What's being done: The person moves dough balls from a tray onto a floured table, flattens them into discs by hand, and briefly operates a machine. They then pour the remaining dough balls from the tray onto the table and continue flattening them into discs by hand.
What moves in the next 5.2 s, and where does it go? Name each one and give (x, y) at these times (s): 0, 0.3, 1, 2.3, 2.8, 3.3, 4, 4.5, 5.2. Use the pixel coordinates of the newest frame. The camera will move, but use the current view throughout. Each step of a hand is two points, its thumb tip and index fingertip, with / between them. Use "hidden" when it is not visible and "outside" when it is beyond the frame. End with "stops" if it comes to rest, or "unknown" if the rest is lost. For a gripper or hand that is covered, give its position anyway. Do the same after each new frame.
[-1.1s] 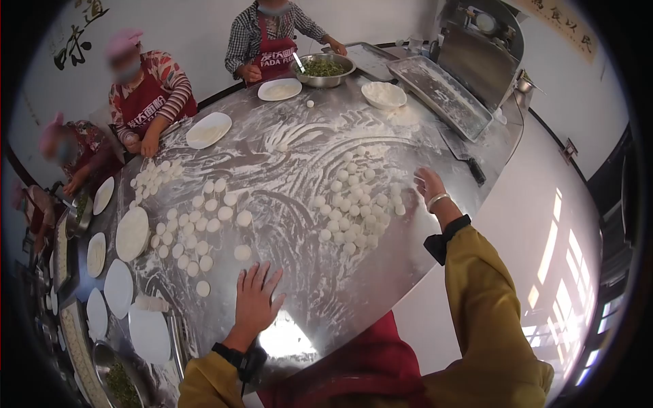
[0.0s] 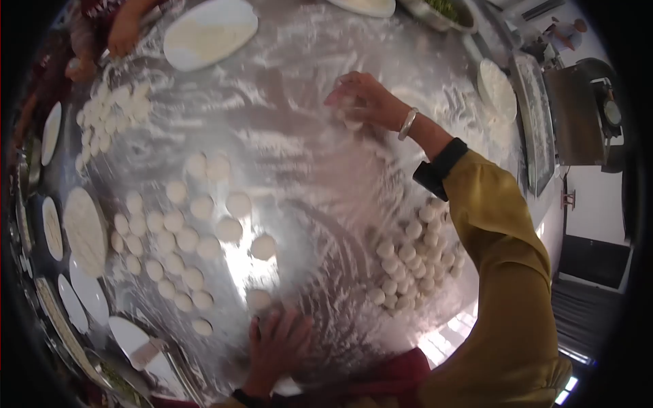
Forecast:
small white dough ball: hidden hidden hidden hidden (341, 373) (341, 373) (335, 377) (309, 381) hidden
small white dough ball: hidden hidden hidden (341, 375) (341, 375) (341, 375) (341, 375) (341, 375) (325, 376)
small white dough ball: (352, 121) (341, 213) (320, 347) stops
left hand: (305, 339)/(306, 321) (302, 339)/(305, 319) (308, 344)/(315, 331) (317, 376)/(318, 373) (287, 391)/(275, 387) (289, 371)/(286, 366) (304, 374)/(304, 370) (282, 374)/(272, 368) (312, 372)/(312, 367)
right hand: (349, 120)/(334, 102) (388, 275)/(375, 257) (416, 316)/(447, 297) (330, 374)/(332, 372) (308, 393)/(308, 391) (305, 386)/(309, 385) (331, 378)/(334, 379) (309, 384)/(308, 383) (327, 373)/(329, 373)

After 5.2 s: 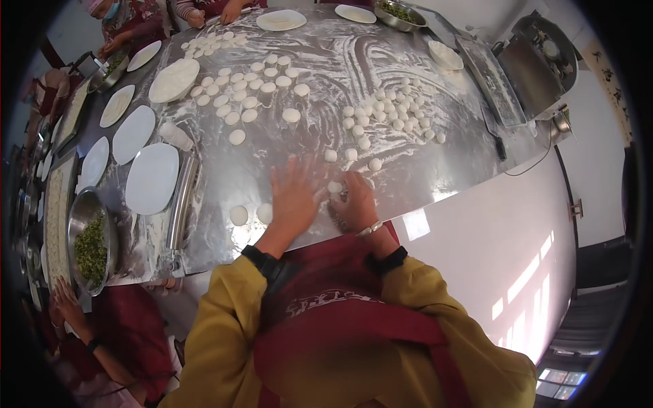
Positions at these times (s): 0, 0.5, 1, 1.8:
small white dough ball: (335, 188) (308, 202) (292, 204) (269, 206)
small white dough ball: (374, 164) (374, 164) (355, 169) hidden
left hand: (321, 190)/(323, 162) (292, 187)/(289, 162) (339, 187)/(337, 156) (344, 180)/(343, 151)
right hand: (336, 196)/(339, 180) (309, 211)/(309, 196) (349, 175)/(351, 161) (351, 167)/(356, 153)

